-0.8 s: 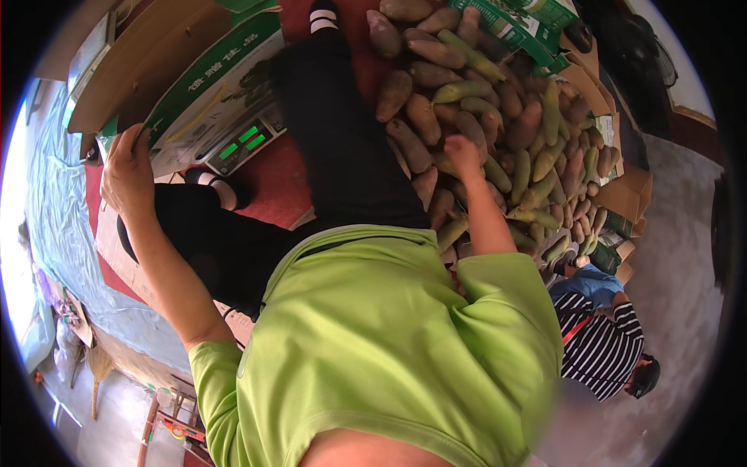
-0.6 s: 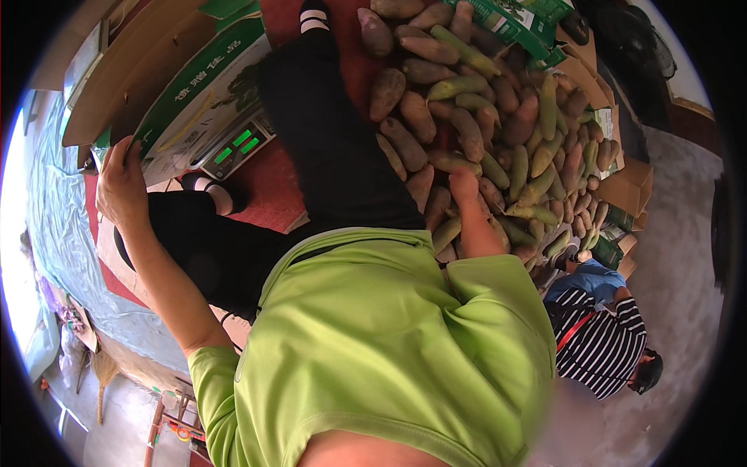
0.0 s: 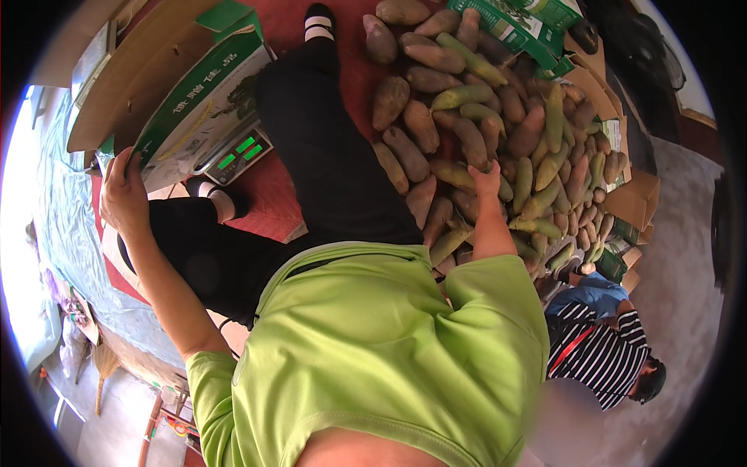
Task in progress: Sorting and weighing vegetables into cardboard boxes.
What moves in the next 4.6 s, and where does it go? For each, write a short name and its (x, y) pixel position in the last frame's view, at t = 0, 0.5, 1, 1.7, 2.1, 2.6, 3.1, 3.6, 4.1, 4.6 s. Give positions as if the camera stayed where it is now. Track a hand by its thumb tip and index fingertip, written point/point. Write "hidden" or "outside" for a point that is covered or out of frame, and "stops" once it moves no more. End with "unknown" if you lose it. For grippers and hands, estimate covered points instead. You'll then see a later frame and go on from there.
long brown root vegetable: (472, 142) (457, 137) (315, 1) hidden hidden hidden hidden hidden hidden hidden
water bottle with mint and pink lid: hidden hidden hidden (109, 105) (109, 105) (124, 93) (55, 124) (27, 262) (215, 268) (231, 286)
left hand: (132, 156)/(131, 148) (142, 149)/(144, 144) (147, 159)/(147, 152) (132, 197)/(122, 180) (101, 122)/(99, 120) (126, 87)/(121, 92) (43, 129)/(43, 123) (27, 268)/(23, 253) (164, 230)/(166, 214) (267, 353)/(218, 309)
right hand: (470, 167)/(492, 162) (453, 152)/(461, 153) (360, 33)/(360, 11) (221, 36)/(241, 41) (227, 36)/(226, 27) (241, 26)/(242, 13) (244, 3)/outside (170, 252)/(119, 150) (267, 285)/(223, 228) (273, 301)/(222, 240)

